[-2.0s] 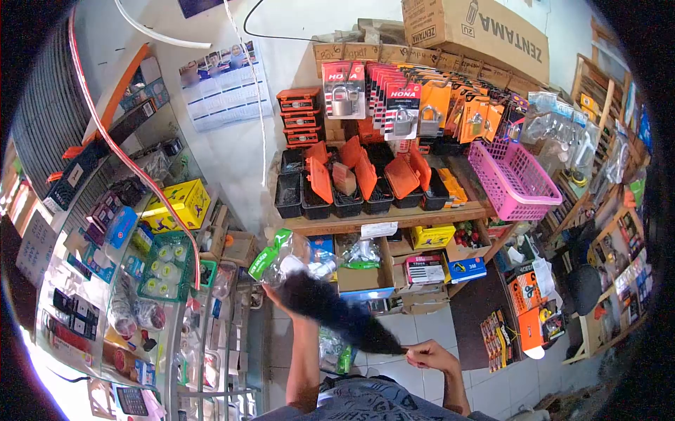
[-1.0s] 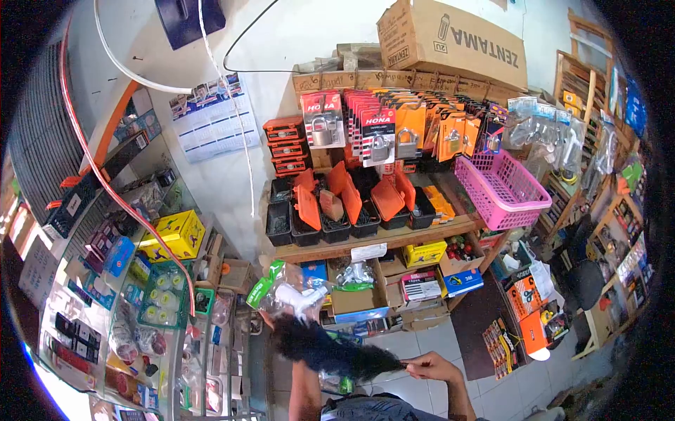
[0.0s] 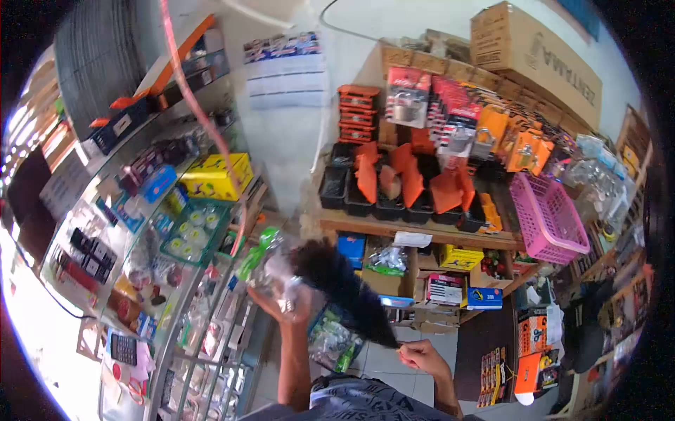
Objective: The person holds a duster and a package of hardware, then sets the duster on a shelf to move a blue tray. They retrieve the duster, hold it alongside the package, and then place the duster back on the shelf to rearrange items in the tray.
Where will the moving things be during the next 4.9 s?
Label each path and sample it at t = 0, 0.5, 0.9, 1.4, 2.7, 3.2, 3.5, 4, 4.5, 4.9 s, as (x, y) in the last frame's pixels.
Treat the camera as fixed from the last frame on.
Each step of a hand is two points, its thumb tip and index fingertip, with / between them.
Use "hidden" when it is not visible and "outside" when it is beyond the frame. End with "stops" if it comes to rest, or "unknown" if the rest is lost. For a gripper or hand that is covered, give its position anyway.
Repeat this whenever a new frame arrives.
black and blue feather duster: (344, 292) (326, 319) (356, 290) (312, 317) (307, 302) (365, 297) (397, 301) (403, 301) (397, 305) (379, 324)
clear hardware packages with green headers: (274, 268) (289, 252) (298, 256) (268, 265) (225, 289) (303, 264) (338, 264) (357, 286) (357, 297) (362, 275)
left hand: (291, 285)/(277, 262) (304, 276)/(282, 255) (311, 284)/(290, 256) (298, 278)/(272, 270) (211, 314)/(232, 282) (299, 277)/(287, 262) (308, 266)/(338, 254) (332, 282)/(363, 284) (333, 290)/(353, 285) (338, 291)/(356, 286)
right hand: (402, 354)/(398, 360) (403, 352)/(395, 354) (405, 359)/(395, 353) (384, 356)/(381, 365) (377, 346)/(378, 355) (405, 360)/(399, 353) (420, 372)/(413, 366) (424, 371)/(416, 366) (418, 374)/(408, 381) (418, 385)/(415, 377)

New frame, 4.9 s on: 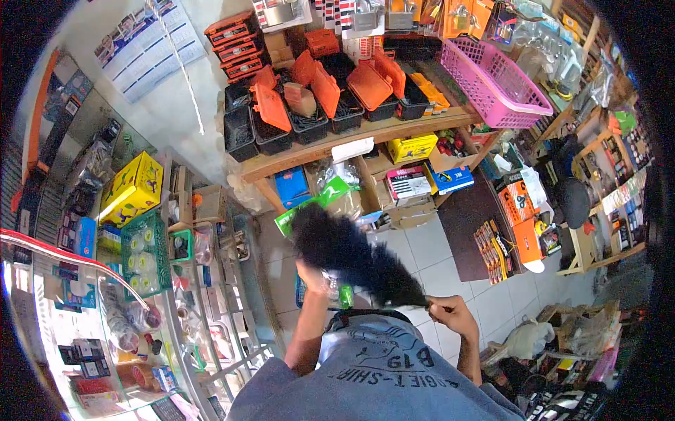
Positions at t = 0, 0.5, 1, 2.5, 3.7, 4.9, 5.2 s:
black and blue feather duster: (359, 259) (376, 247) (375, 247) (352, 272) (364, 255) (344, 255) (344, 243)
clear hardware packages with green headers: (314, 216) (315, 235) (323, 244) (288, 219) (284, 225) (323, 199) (303, 219)
left hand: (297, 247)/(314, 229) (297, 255)/(312, 238) (310, 250)/(323, 234) (256, 242)/(290, 205) (260, 244)/(295, 200) (289, 255)/(305, 225) (291, 245)/(310, 220)
right hand: (431, 307)/(423, 298) (442, 302)/(436, 292) (445, 301)/(438, 290) (426, 309)/(419, 306) (437, 304)/(426, 300) (423, 299)/(418, 285) (419, 299)/(414, 284)

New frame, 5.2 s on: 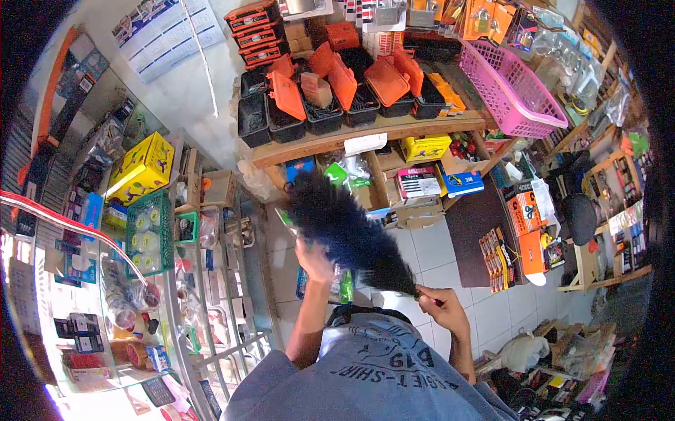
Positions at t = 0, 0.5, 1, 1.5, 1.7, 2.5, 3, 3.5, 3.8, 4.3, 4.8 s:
black and blue feather duster: (350, 236) (336, 252) (329, 282) (343, 273) (347, 269) (357, 255) (362, 243) (382, 220) (458, 191) (473, 167) (483, 174)
clear hardware packages with green headers: (311, 208) (289, 202) (296, 205) (300, 203) (300, 204) (297, 204) (300, 210) (322, 230) (357, 233) (406, 279) (401, 279)
left hand: (296, 233)/(317, 210) (259, 233)/(288, 194) (260, 225)/(291, 187) (265, 231)/(293, 198) (264, 228)/(293, 198) (268, 229)/(300, 198) (280, 228)/(305, 202) (282, 235)/(315, 211) (314, 242)/(349, 225) (378, 274)/(392, 269) (376, 252)/(384, 259)
right hand: (420, 299)/(416, 284) (405, 313)/(401, 303) (404, 319)/(400, 309) (416, 311)/(411, 302) (420, 307)/(415, 299) (425, 303)/(419, 303) (426, 300)/(419, 293) (428, 294)/(422, 285) (447, 280)/(448, 269) (438, 271)/(441, 279) (438, 275)/(439, 282)

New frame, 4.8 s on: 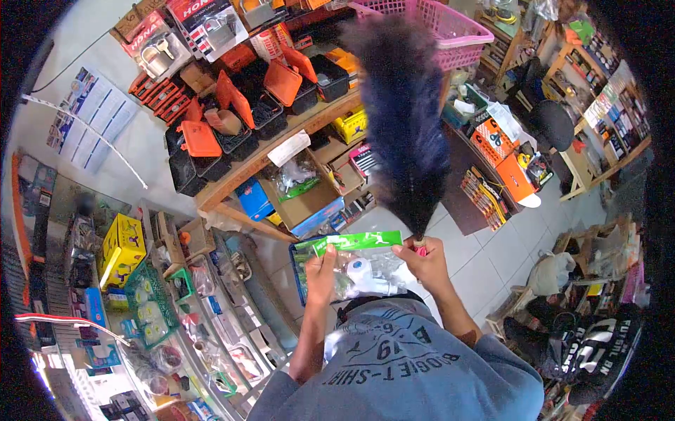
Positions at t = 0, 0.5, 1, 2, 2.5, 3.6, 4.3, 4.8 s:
black and blue feather duster: (405, 128) (381, 148) (272, 206) (339, 272) (346, 254) (351, 260) (351, 249) (347, 273)
clear hardware packages with green headers: (364, 265) (365, 267) (367, 233) (280, 224) (277, 228) (278, 232) stops
left hand: (331, 248)/(344, 251) (341, 248)/(349, 248) (323, 274)/(352, 241) (253, 244)/(279, 222) (255, 248)/(275, 227) (258, 254)/(281, 236) stops
right hand: (397, 249)/(403, 255) (388, 265)/(397, 269) (354, 274)/(361, 269) (411, 286)/(403, 278) (420, 278)/(412, 274) (424, 281)/(416, 277) (423, 277)/(415, 270) (423, 279)/(414, 271)

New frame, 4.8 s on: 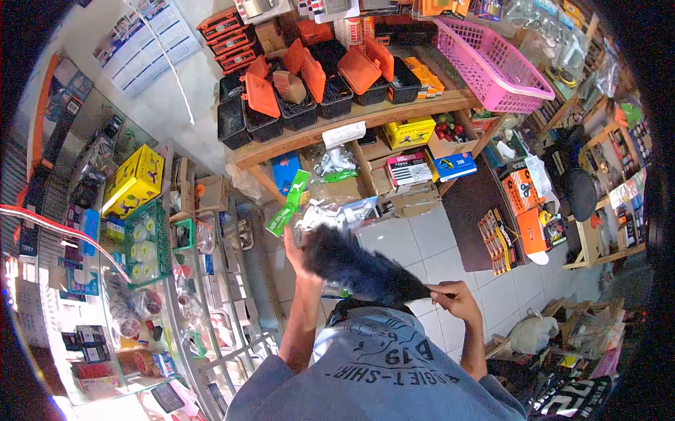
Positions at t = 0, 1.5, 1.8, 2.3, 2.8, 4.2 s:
black and blue feather duster: (364, 270) (376, 239) (359, 255) (341, 266) (341, 251) (320, 263)
clear hardware packages with green headers: (314, 212) (312, 236) (301, 236) (298, 238) (287, 266) (299, 218)
left hand: (288, 224)/(313, 216) (278, 246)/(304, 229) (283, 254)/(304, 236) (288, 263)/(301, 241) (263, 269)/(283, 248) (272, 250)/(294, 230)
right hand: (434, 296)/(428, 287) (433, 292)/(428, 284) (429, 292)/(422, 284) (416, 292)/(410, 282) (413, 290)/(404, 281) (394, 289)/(384, 281)

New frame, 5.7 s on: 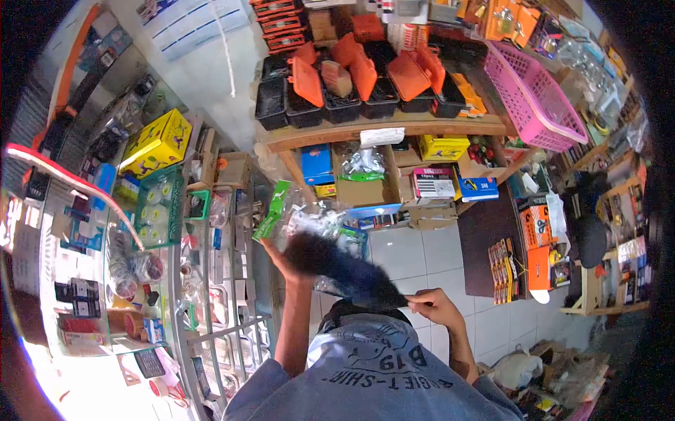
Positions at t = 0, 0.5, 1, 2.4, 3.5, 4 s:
black and blue feather duster: (344, 270) (315, 264) (315, 272) (374, 247) (324, 277) (343, 282)
clear hardware packages with green headers: (301, 219) (284, 218) (269, 221) (305, 240) (302, 230) (291, 223)
left hand: (259, 243)/(290, 223) (252, 241)/(284, 223) (233, 252)/(259, 237) (275, 253)/(302, 234) (269, 249)/(293, 231) (257, 246)/(286, 227)
right hand: (412, 304)/(406, 296) (371, 306)/(365, 294) (379, 304)/(371, 294) (427, 292)/(421, 288) (396, 299)/(389, 289) (415, 294)/(409, 286)

